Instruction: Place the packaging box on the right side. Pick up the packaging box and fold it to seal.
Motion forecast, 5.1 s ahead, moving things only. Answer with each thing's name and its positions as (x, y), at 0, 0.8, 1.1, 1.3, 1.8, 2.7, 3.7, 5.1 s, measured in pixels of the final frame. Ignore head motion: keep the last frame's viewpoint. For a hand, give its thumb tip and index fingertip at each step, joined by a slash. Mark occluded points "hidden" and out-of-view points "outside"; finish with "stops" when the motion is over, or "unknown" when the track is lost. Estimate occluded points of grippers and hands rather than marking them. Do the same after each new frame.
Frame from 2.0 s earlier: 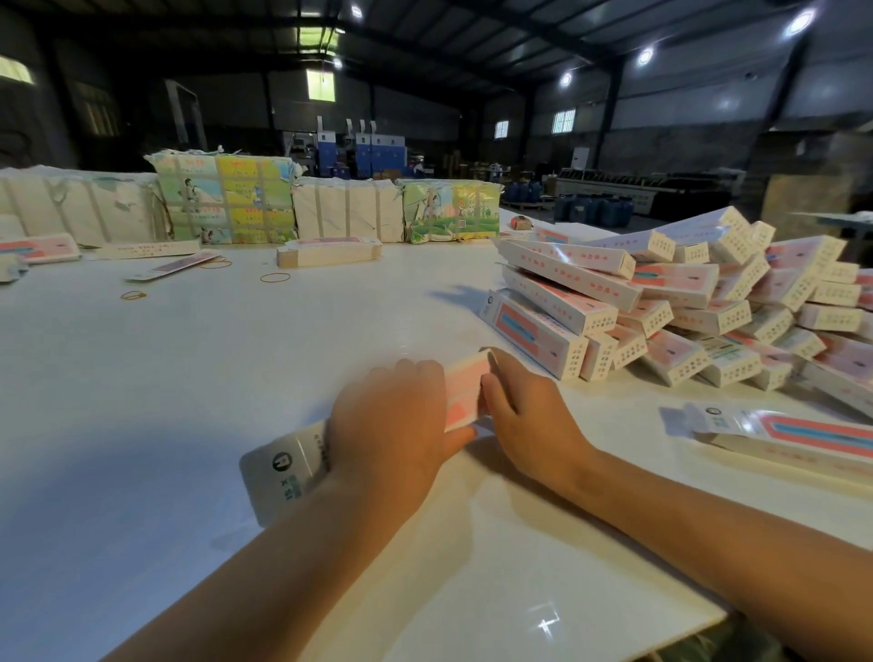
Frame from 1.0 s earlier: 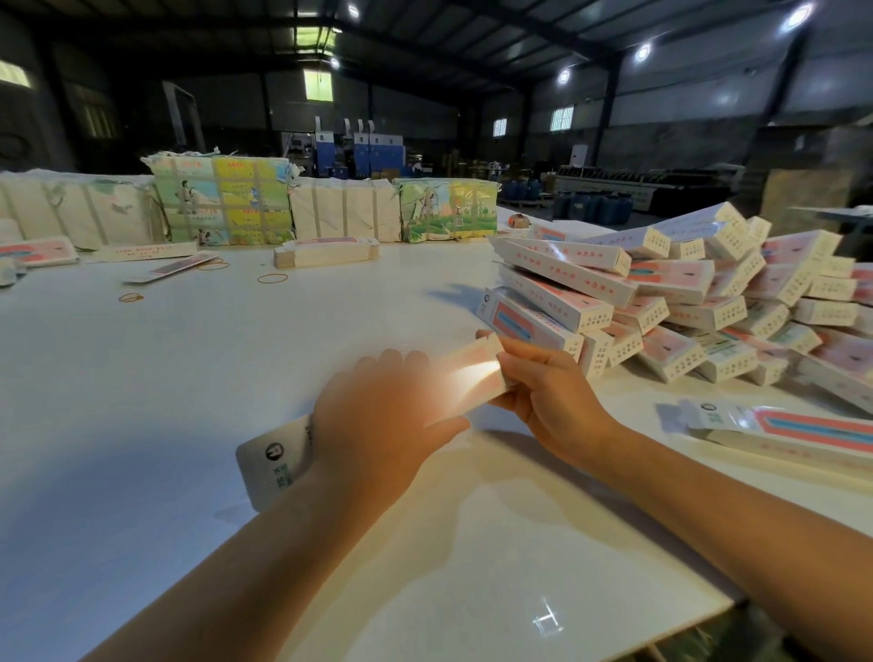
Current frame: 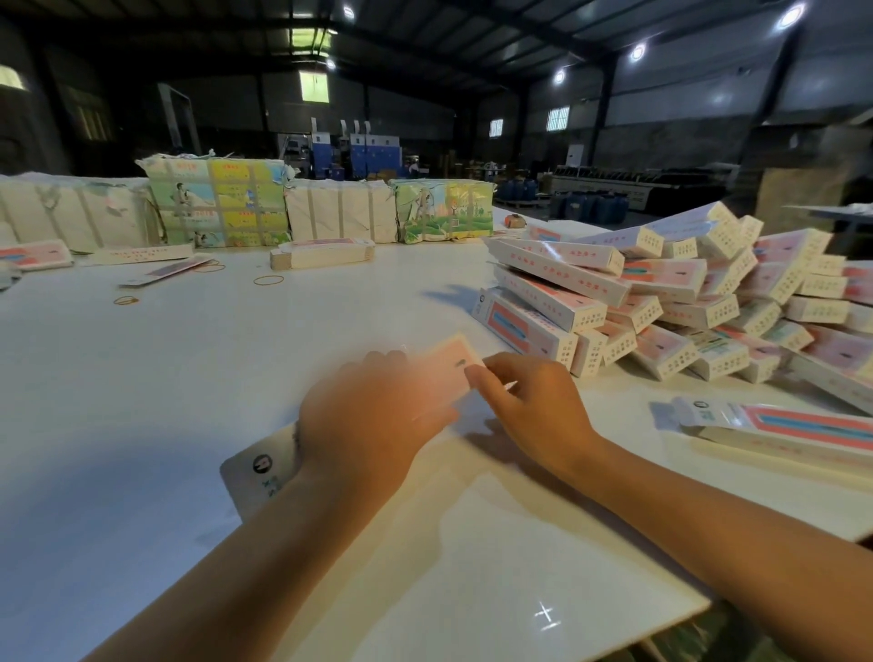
pink and white toothbrush box: (362, 423) (377, 373) (641, 92) (659, 198) (635, 224) stops
pink and white toothbrush box: hidden hidden hidden hidden hidden outside outside (404, 396)
left hand: (458, 401)/(400, 346) (459, 403)/(417, 355) (495, 428)/(471, 438) (476, 449)/(469, 453) (476, 447)/(472, 453) outside outside (465, 419)/(415, 335)
right hand: (471, 362)/(468, 372) (461, 398)/(450, 332) (640, 163)/(661, 149) (690, 210)/(693, 217) (644, 158)/(641, 130) (475, 408)/(465, 417) (477, 409)/(464, 413) (496, 358)/(488, 360)

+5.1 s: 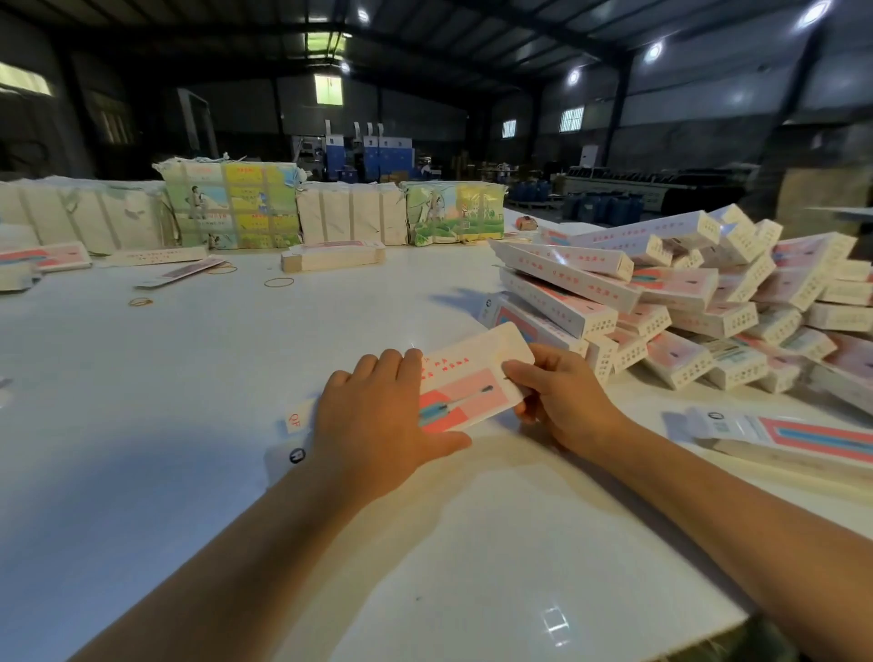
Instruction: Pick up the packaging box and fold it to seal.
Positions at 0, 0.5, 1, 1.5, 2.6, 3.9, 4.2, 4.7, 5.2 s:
left hand: (471, 428)/(421, 341) (469, 413)/(404, 333) (474, 417)/(425, 338) (469, 406)/(414, 374) (471, 411)/(406, 360) (489, 419)/(427, 371) (482, 411)/(426, 373) (476, 407)/(420, 364) (481, 417)/(427, 364)
right hand: (504, 365)/(496, 367) (487, 371)/(470, 345) (489, 413)/(472, 381) (481, 380)/(475, 380) (498, 368)/(506, 311) (511, 355)/(496, 340) (508, 361)/(504, 383) (509, 354)/(489, 341) (513, 364)/(495, 336)

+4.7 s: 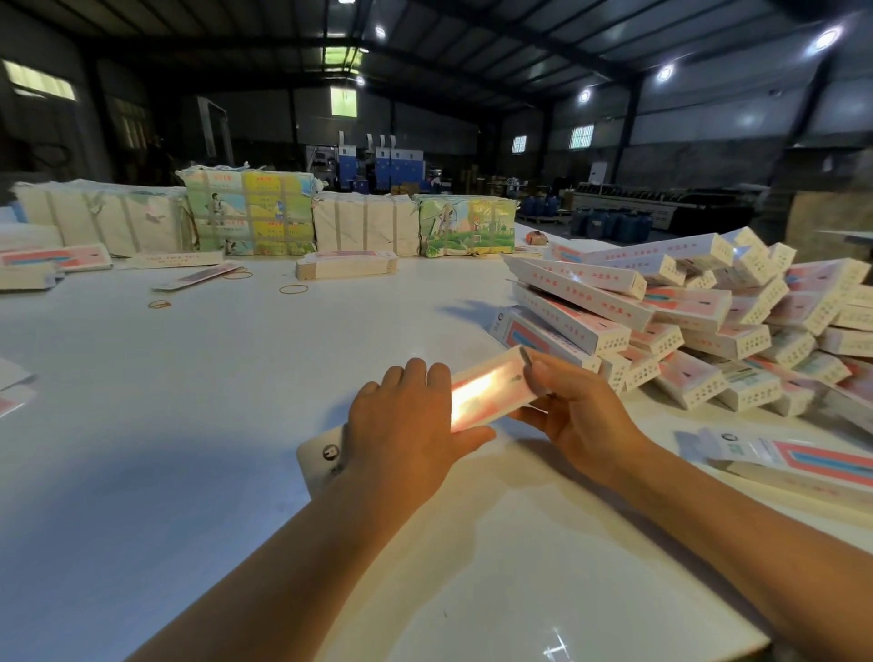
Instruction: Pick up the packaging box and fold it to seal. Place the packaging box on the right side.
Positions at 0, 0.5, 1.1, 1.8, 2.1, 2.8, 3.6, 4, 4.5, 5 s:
pink and white toothbrush box: (420, 416) (424, 416) (424, 421) (414, 412) (412, 421) (413, 420) (456, 323) (776, 158) hidden hidden
left hand: (490, 420)/(435, 375) (496, 430)/(443, 376) (498, 425)/(446, 379) (484, 406)/(428, 372) (486, 406)/(426, 371) (489, 403)/(440, 364) (500, 410)/(462, 376) (507, 449)/(499, 447) (504, 436)/(504, 421) (466, 416)/(465, 423)
right hand: (524, 369)/(504, 355) (528, 378)/(510, 350) (533, 370)/(514, 381) (519, 371)/(505, 368) (517, 376)/(500, 379) (523, 377)/(496, 376) (515, 380)/(521, 315) (795, 201)/(801, 190) (629, 166)/(614, 148) (479, 415)/(466, 423)

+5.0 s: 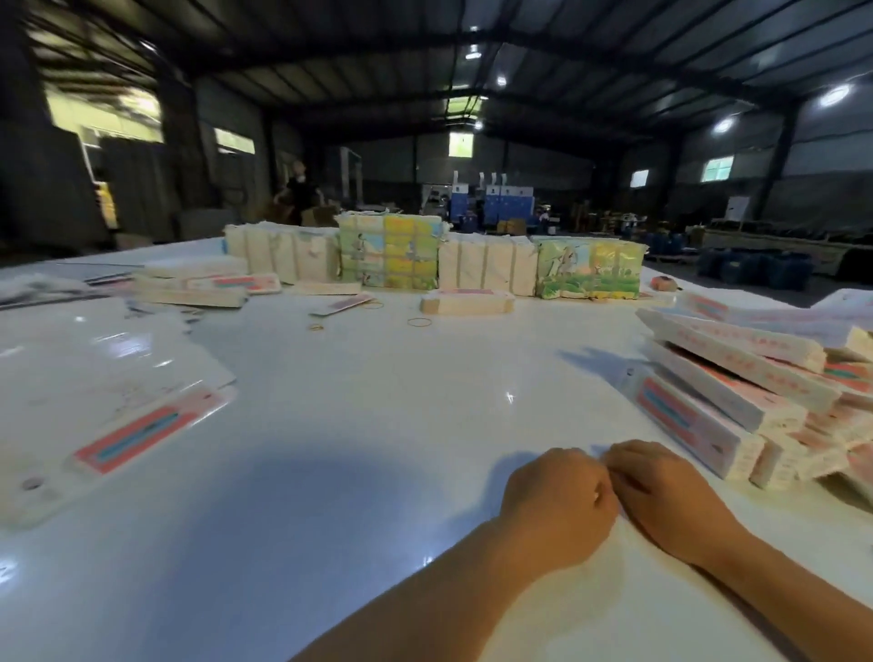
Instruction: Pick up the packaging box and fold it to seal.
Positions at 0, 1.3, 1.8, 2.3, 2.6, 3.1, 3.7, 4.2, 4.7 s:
pink and white toothbrush box: (116, 437) (476, 434) (530, 474) (546, 471) (536, 469) (531, 465) (544, 457) (540, 464) (535, 471)
left hand: (602, 479)/(599, 485) (462, 380)/(453, 412) (505, 421)/(490, 455) (612, 519)/(562, 407) (602, 487)/(556, 397) (591, 482)/(546, 398) (591, 475)/(544, 423) (598, 480)/(546, 432) (601, 490)/(552, 427)
right hand: (611, 478)/(596, 483) (608, 473)/(611, 494) (648, 431)/(621, 438) (630, 443)/(613, 430) (631, 429)/(637, 408) (620, 447)/(602, 440) (603, 457)/(607, 464) (625, 438)/(613, 436) (620, 441)/(611, 437)

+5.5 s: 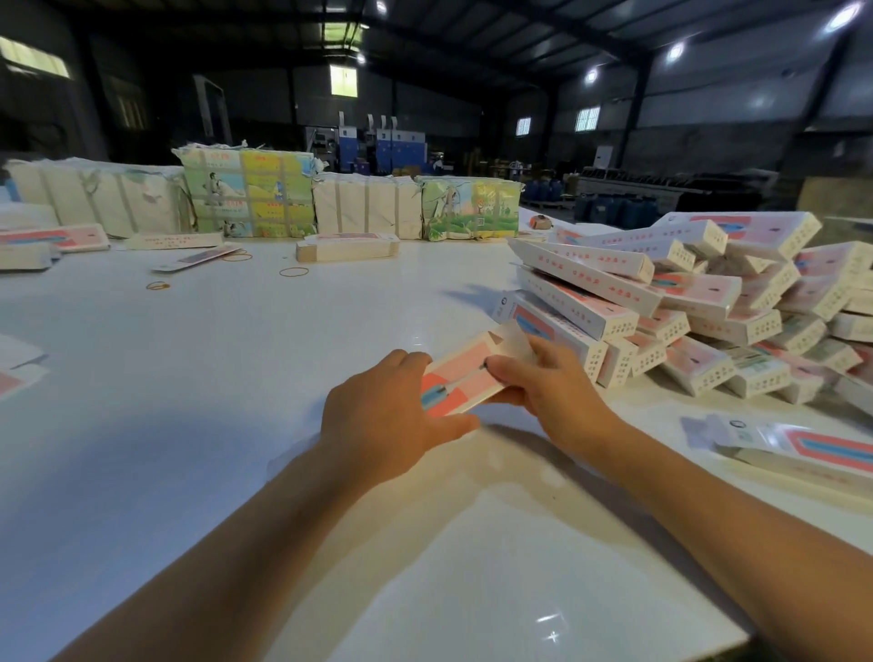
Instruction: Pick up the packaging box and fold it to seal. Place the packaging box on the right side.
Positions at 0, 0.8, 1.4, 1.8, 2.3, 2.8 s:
pink and white toothbrush box: (406, 400) (398, 405) (387, 416) (383, 399) (379, 400) (372, 413)
left hand: (479, 404)/(431, 355) (474, 403)/(425, 350) (473, 398)/(430, 347) (461, 379)/(405, 350) (461, 386)/(409, 355) (444, 448)/(420, 364)
right hand: (486, 356)/(476, 352) (502, 337)/(472, 339) (494, 352)/(479, 372) (492, 343)/(490, 346) (492, 355)/(495, 364) (459, 422)/(442, 357)

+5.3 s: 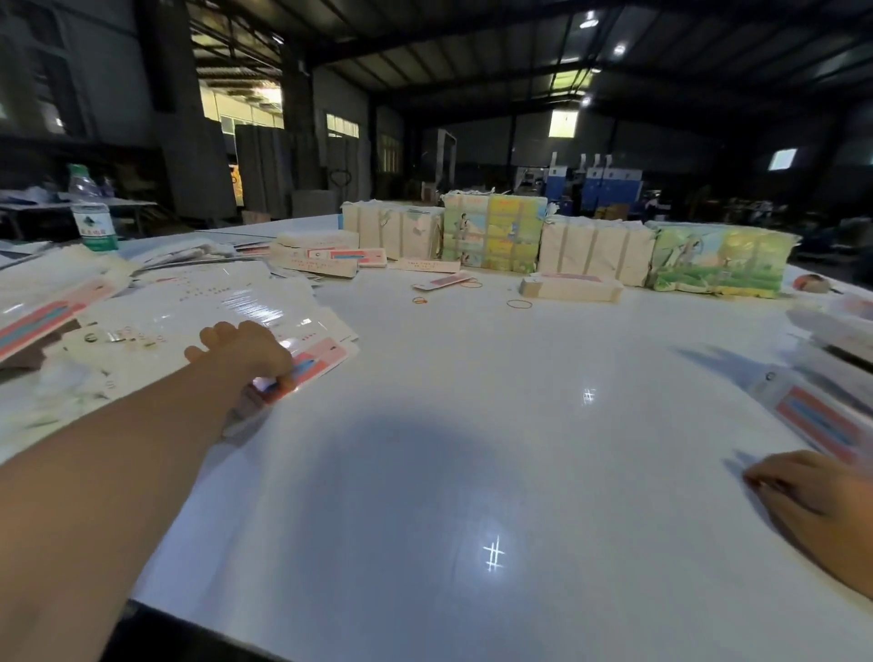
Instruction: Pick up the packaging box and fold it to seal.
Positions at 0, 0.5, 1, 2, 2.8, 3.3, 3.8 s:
pink and white toothbrush box: hidden (633, 429) (669, 463) (671, 443) (671, 435) (660, 454) (652, 464)

